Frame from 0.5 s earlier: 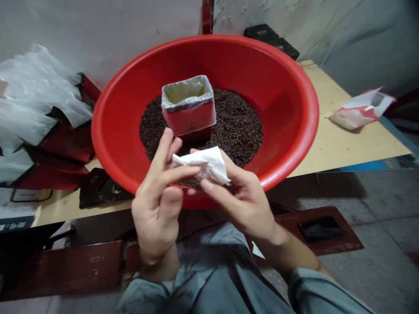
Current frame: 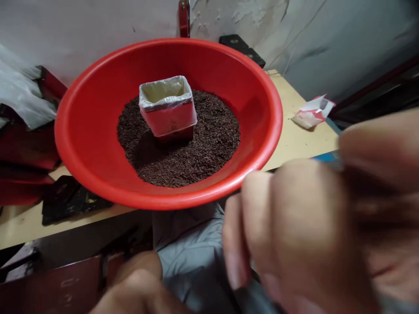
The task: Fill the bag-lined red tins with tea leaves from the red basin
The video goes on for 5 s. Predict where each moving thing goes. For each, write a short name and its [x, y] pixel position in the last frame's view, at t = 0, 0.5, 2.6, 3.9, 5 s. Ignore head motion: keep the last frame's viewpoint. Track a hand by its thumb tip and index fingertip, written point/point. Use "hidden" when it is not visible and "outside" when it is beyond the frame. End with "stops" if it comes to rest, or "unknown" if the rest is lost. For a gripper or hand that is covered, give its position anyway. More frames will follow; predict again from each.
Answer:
folded white tissue: [195, 182] [207, 208] [199, 200] [292, 148] [246, 161]
white tissue piece: [247, 237] [247, 237] [247, 237] [247, 237] [256, 225]

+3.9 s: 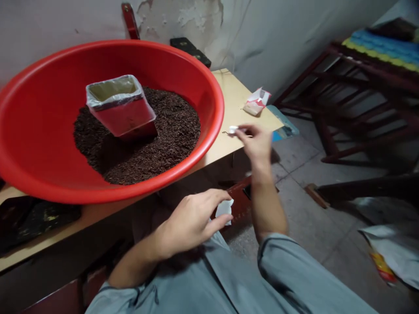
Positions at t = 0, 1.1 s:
folded white tissue: [233, 130] [208, 149]
white tissue piece: [225, 210] [221, 200]
left hand: [230, 218]/[233, 202] [206, 224]/[207, 206]
right hand: [233, 133]/[236, 131] [220, 207]/[224, 205]

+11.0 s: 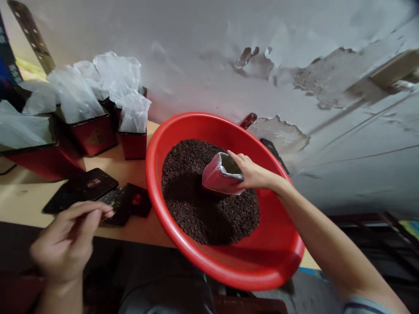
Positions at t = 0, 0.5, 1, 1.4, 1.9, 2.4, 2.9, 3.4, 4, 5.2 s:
red tin lined with a plastic bag: [221, 174] [203, 173] [199, 175] [203, 173] stops
handful of dark tea leaves: hidden hidden hidden hidden hidden hidden [236, 193] [242, 169] [211, 150] hidden
right hand: [228, 186]/[224, 150] [216, 187]/[206, 150] [205, 188]/[200, 146] [250, 205]/[240, 169] [242, 221]/[233, 189] [240, 210]/[230, 193] [240, 202]/[228, 188] [239, 180]/[229, 165] [208, 161]/[201, 153] [222, 174]/[219, 156]

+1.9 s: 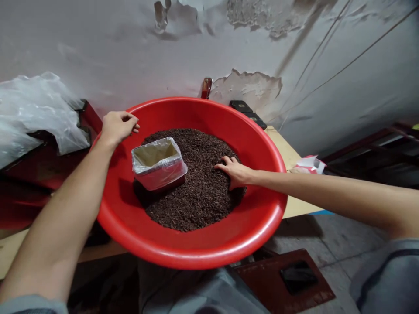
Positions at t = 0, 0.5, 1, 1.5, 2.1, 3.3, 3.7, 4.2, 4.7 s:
handful of dark tea leaves: hidden hidden [214, 171] [197, 146] [154, 141] hidden hidden hidden hidden
handful of dark tea leaves: hidden hidden hidden hidden hidden hidden hidden [194, 149] [176, 121]
left hand: [136, 121]/[141, 124] [149, 130]/[152, 133] [150, 137]/[154, 138] [146, 150]/[149, 148] [142, 153]/[145, 152] stops
right hand: [229, 195]/[213, 168] [225, 185]/[211, 173] [221, 178]/[206, 169] [198, 159]/[186, 147] [155, 153]/[146, 147] [199, 157]/[192, 140] [200, 157]/[191, 144] [198, 155]/[187, 147] [175, 139]/[162, 126]

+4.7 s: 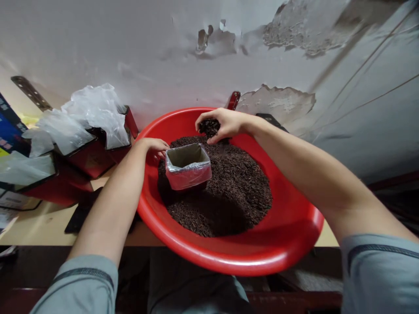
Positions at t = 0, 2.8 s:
right hand: [208, 143]/[196, 130] [219, 151]/[207, 140]

